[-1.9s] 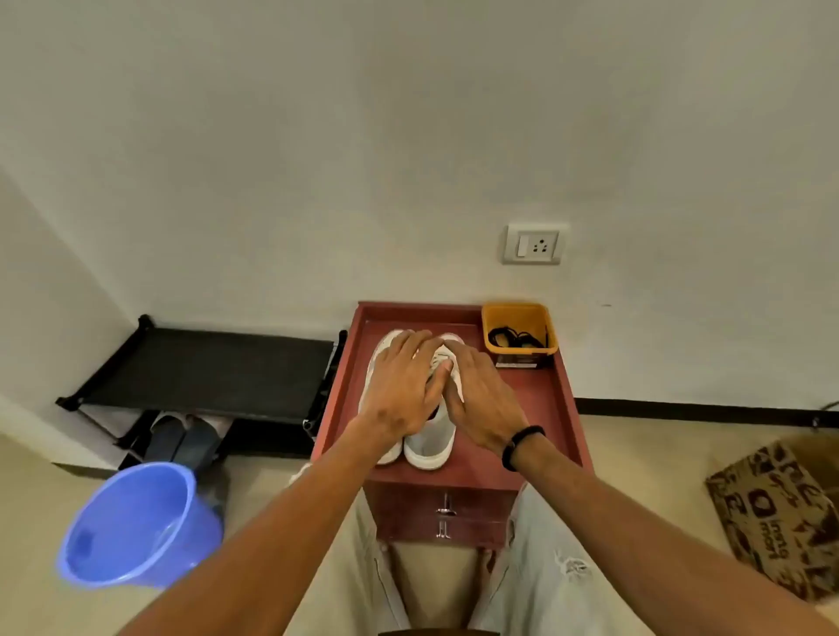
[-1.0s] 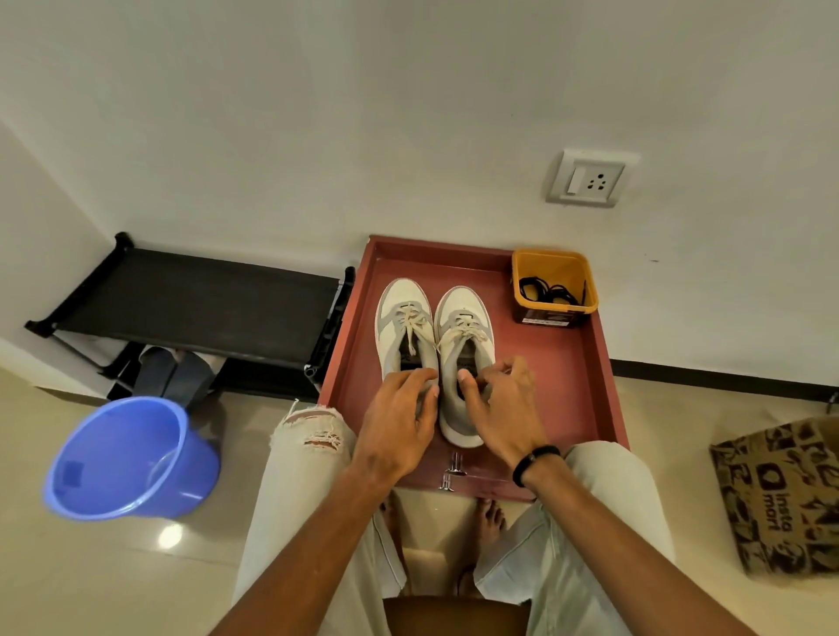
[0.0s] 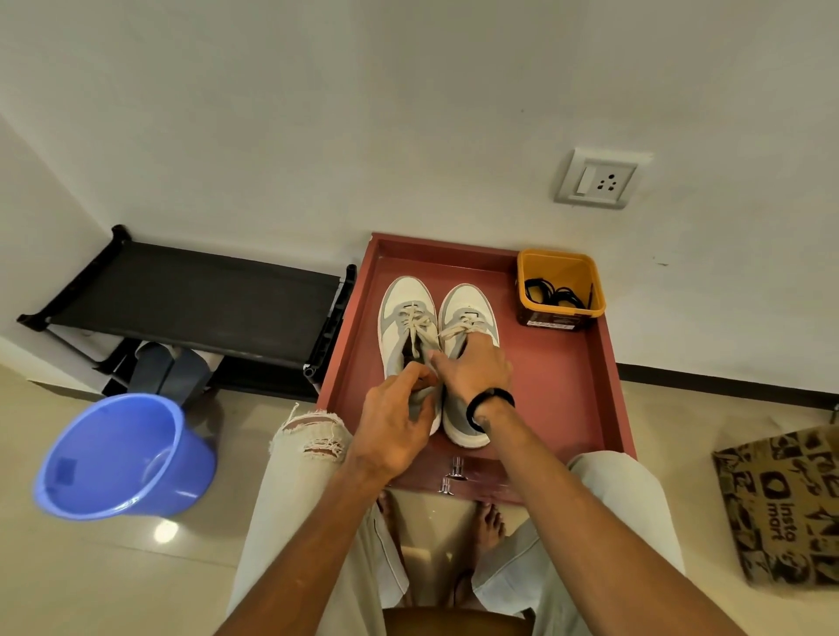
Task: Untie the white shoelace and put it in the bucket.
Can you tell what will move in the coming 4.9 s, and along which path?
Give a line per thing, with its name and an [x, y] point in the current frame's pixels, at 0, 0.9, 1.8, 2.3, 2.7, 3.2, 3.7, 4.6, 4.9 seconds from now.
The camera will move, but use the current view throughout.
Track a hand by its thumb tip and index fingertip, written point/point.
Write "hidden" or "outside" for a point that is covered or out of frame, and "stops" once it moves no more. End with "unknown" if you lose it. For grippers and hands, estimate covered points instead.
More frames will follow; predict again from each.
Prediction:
white and grey sneaker: [467, 357] [513, 391] [478, 414] [483, 414] [478, 411] stops
white and grey sneaker: [409, 346] [395, 328] stops
white shoelace: [468, 325] [468, 325] [477, 392] [487, 392] [502, 372] [486, 389] [480, 392] stops
left hand: [434, 397]/[436, 383] [439, 373]/[436, 342] [464, 408]/[450, 370] [483, 397]/[485, 368] [483, 393]/[482, 368] [472, 385]/[476, 378] [470, 374]/[470, 368] [465, 385]/[471, 378] [462, 366]/[456, 362]
right hand: [433, 348]/[459, 355] [547, 387]/[544, 376] [514, 380]/[513, 379] [506, 390]/[503, 392] [571, 342]/[565, 337] [497, 388]/[506, 365] [511, 372]/[523, 349] [501, 382]/[508, 381] [500, 379]/[510, 377]

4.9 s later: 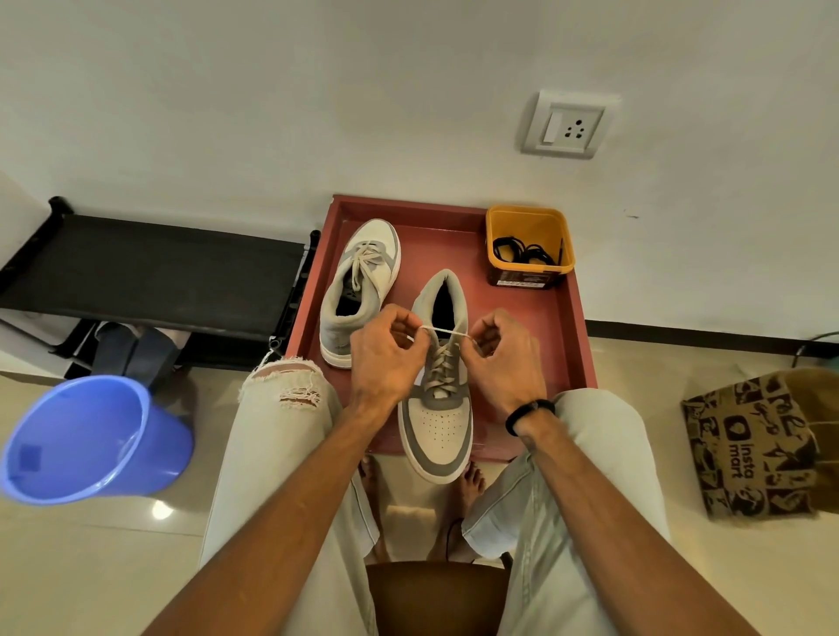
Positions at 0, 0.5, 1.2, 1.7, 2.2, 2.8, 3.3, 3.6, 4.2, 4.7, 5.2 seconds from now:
white shoelace: [443, 348] [445, 350] [446, 348] [435, 349] [444, 349] [440, 357] [436, 352] [433, 349] [436, 349] [438, 352] [421, 344]
left hand: [426, 329]/[418, 325] [444, 337]/[443, 335] [436, 317]/[442, 343] [397, 317]/[369, 298] [448, 350]/[449, 322] [437, 338]/[437, 337] [438, 357]/[423, 359] [422, 343]/[414, 325] [416, 325]/[419, 325] [435, 342]/[437, 323] [373, 303]/[376, 304]
right hand: [464, 339]/[474, 337] [474, 329]/[469, 331] [483, 319]/[475, 325] [493, 306]/[498, 304] [471, 342]/[452, 319] [445, 375]/[441, 327] [440, 364]/[444, 325] stops

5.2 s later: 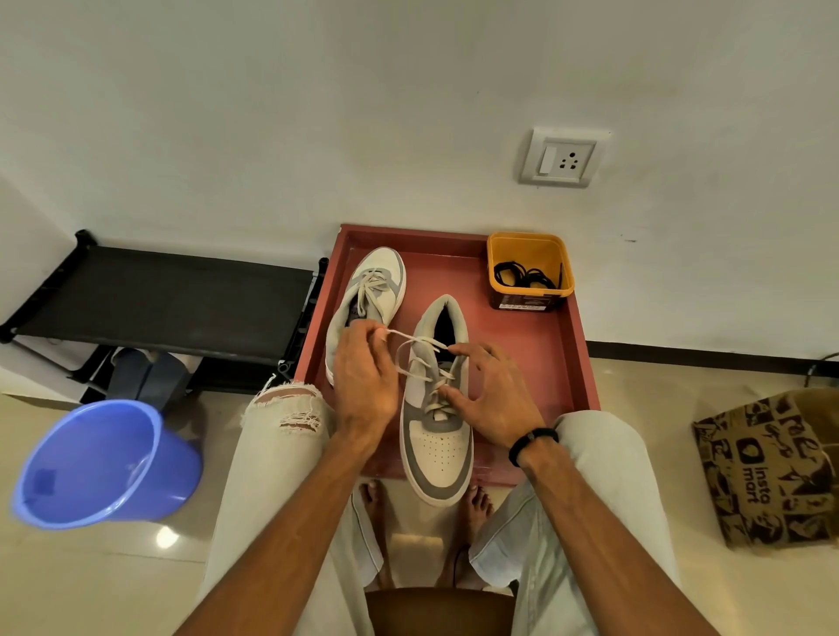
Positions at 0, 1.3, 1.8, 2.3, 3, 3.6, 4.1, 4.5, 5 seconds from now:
white shoelace: [425, 367] [436, 374] [445, 377] [441, 377] [454, 375] [449, 384] [437, 383] [426, 380] [438, 384]
left hand: [378, 328]/[380, 329] [438, 372]/[436, 346] [432, 376]/[434, 353] [435, 375]/[435, 350] [437, 375]/[437, 352] [447, 379]/[444, 375] [427, 370]/[417, 375] [384, 345]/[383, 351] [430, 377]/[436, 345]
right hand: [441, 388]/[450, 347] [439, 371]/[439, 350] [477, 348]/[467, 356] [445, 369]/[448, 349] [498, 342]/[494, 343] [457, 390]/[449, 347] [454, 397]/[450, 360] [451, 396]/[448, 359] [442, 396]/[448, 353]

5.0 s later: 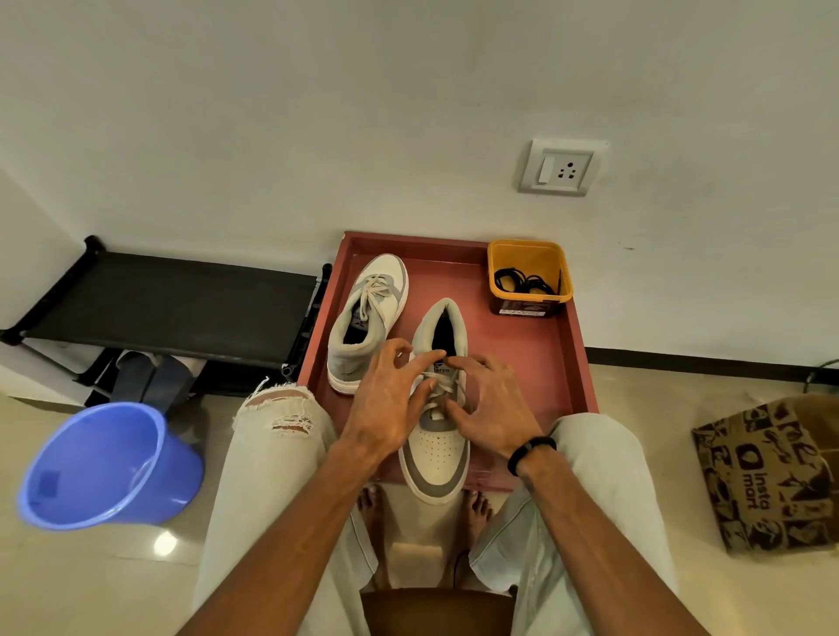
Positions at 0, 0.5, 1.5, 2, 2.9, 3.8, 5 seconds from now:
left hand: [431, 380]/[437, 348] [432, 372]/[431, 365] [401, 364]/[402, 337] [426, 387]/[437, 360] stops
right hand: [443, 399]/[449, 357] [444, 402]/[448, 358] [442, 386]/[442, 373] [448, 380]/[443, 379] [449, 381]/[444, 362] [495, 371]/[491, 377] [479, 362]/[475, 360]

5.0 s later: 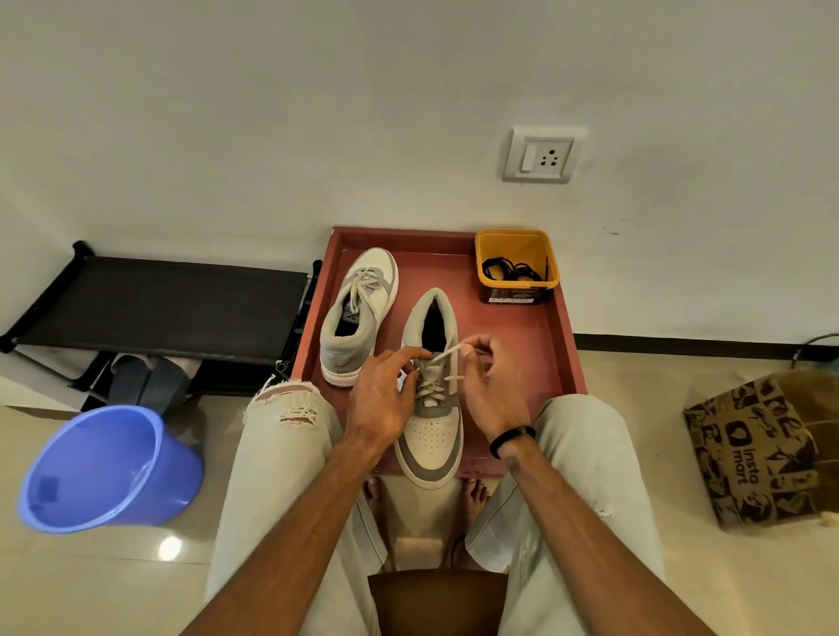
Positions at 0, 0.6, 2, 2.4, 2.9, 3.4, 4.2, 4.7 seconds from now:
white shoelace: [438, 375] [450, 381] [426, 385] stops
left hand: [415, 376]/[426, 352] [415, 377]/[427, 352] [428, 382]/[418, 356] [426, 378]/[426, 368] [413, 374]/[408, 373] [415, 379]/[415, 360] [398, 372]/[392, 373] [417, 380]/[417, 371]
right hand: [468, 347]/[464, 345] [494, 335]/[495, 334] [441, 394]/[431, 357] [443, 396]/[430, 355] [441, 394]/[432, 355] [433, 396]/[432, 357] [493, 366]/[491, 344] [431, 397]/[433, 356]

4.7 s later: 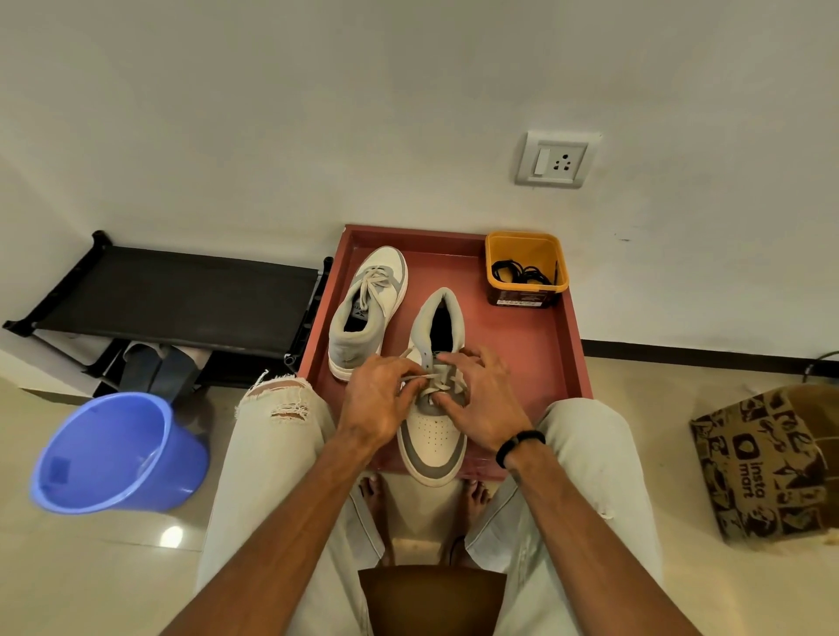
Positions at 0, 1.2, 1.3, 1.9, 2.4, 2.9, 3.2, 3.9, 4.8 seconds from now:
white shoelace: [435, 382] [418, 378] [424, 380] [411, 385] [429, 384] [444, 386] [431, 383] [445, 380] [435, 380]
left hand: [423, 377]/[424, 368] [380, 355]/[363, 333] [405, 367]/[392, 346] [380, 358]/[366, 352] [418, 384]/[430, 357] stops
right hand: [436, 395]/[440, 355] [437, 397]/[443, 358] [436, 398]/[443, 359] [435, 395]/[443, 360] [441, 387]/[436, 376] [461, 364]/[470, 378] [433, 386]/[431, 364] [478, 367]/[472, 377] [446, 371]/[444, 368]

